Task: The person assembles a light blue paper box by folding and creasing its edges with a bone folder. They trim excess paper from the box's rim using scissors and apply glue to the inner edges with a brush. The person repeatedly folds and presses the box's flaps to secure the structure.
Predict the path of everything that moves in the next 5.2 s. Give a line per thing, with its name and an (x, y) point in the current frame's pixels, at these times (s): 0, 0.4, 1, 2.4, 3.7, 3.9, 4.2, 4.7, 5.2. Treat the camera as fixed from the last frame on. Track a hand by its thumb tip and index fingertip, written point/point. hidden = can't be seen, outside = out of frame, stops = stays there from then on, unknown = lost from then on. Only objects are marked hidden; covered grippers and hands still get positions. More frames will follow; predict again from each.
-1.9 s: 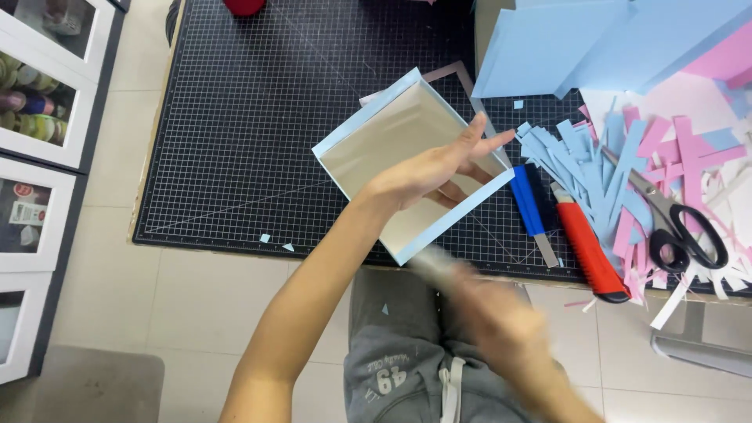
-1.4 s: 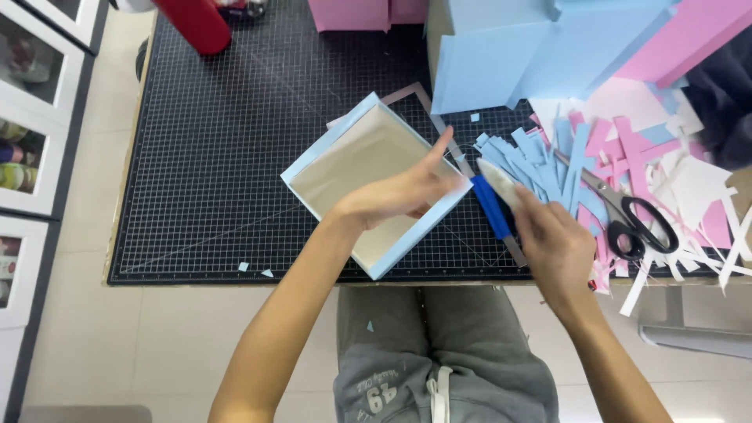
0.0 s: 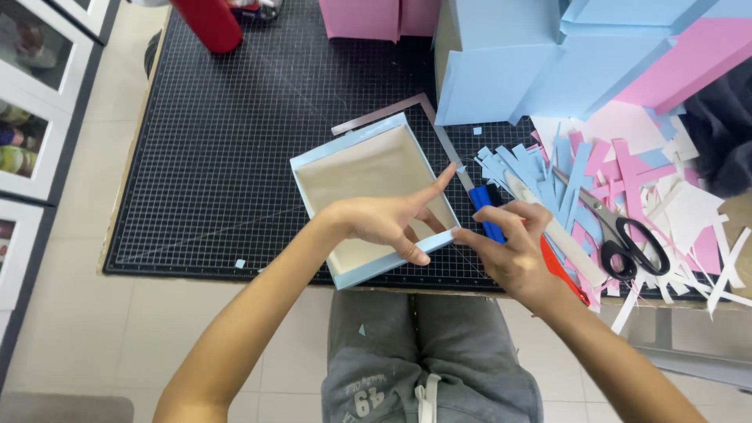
white bone folder: (562, 239) (562, 239) (562, 239) (564, 179) (440, 140) (450, 144) (459, 146) (448, 174) (466, 163)
left hand: (425, 269)/(450, 167) (457, 231)/(450, 244) (370, 271)/(373, 272) (413, 292)/(409, 297) (429, 287)/(411, 241) (433, 291)/(413, 240) (428, 287)/(412, 243) (438, 243)/(424, 229) (403, 241)/(423, 226)
right hand: (467, 239)/(458, 234) (484, 236)/(463, 229) (456, 247)/(442, 247) (573, 219)/(572, 216) (482, 169)/(457, 146) (480, 167)/(466, 148) (490, 176)/(474, 161) (473, 232)/(465, 210) (495, 201)/(479, 178)

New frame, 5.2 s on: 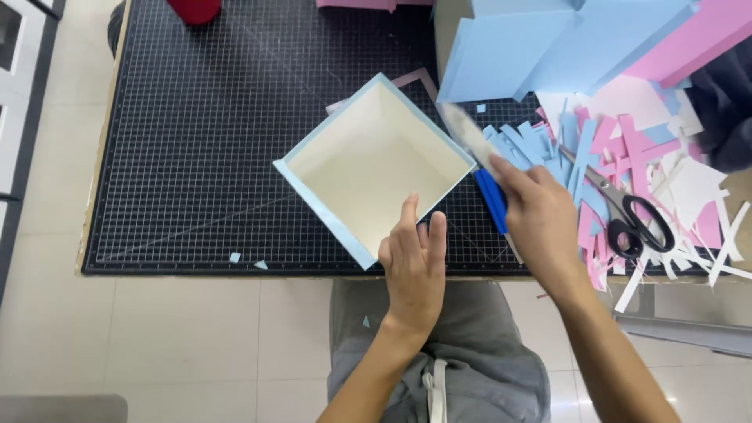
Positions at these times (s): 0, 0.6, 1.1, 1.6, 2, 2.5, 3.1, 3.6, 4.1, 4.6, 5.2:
light blue paper box: (375, 170) (374, 174) (371, 169) (392, 185) (373, 154) (389, 155) (388, 159) (388, 161) (385, 158) (385, 161) (387, 152)
white bone folder: (477, 143) (473, 154) (467, 162) (519, 211) (446, 220) (470, 205) (483, 208) (481, 231) (491, 206) (493, 207) (443, 250)
left hand: (413, 228)/(442, 213) (405, 232)/(442, 198) (409, 231)/(405, 203) (367, 235)/(273, 209) (369, 232)/(311, 209) (396, 242)/(348, 211) (399, 244)/(348, 210) (402, 245)/(349, 212) (402, 243)/(350, 210) (405, 242)/(351, 210) (398, 234)/(346, 202)
right hand: (508, 183)/(492, 159) (494, 194)/(484, 167) (489, 204)/(477, 182) (515, 239)/(513, 202) (464, 242)/(454, 221) (465, 226)/(454, 209) (463, 218)/(448, 205) (454, 218)/(443, 202) (456, 193)/(451, 184) (463, 196)/(456, 185) (443, 247)/(425, 228)

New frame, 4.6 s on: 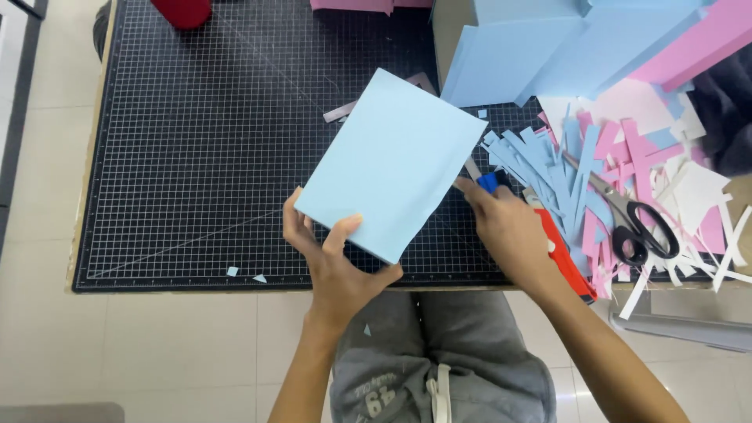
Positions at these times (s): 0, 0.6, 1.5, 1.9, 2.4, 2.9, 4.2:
light blue paper box: (390, 165) (392, 155) (401, 150) stops
white bone folder: (499, 209) (448, 253) (436, 273) (467, 227) (435, 264) (443, 271) (474, 195)
left hand: (411, 247)/(356, 217) (404, 239)/(351, 209) (397, 231)/(348, 197) (400, 230)/(347, 199) (404, 224)/(351, 198) (411, 216)/(354, 184) (394, 224)/(354, 197)
right hand: (469, 198)/(461, 186) (448, 250)/(430, 231) (434, 272)/(426, 260) (449, 239)/(439, 226) (431, 271)/(416, 256) (431, 275)/(417, 260) (470, 222)/(464, 201)

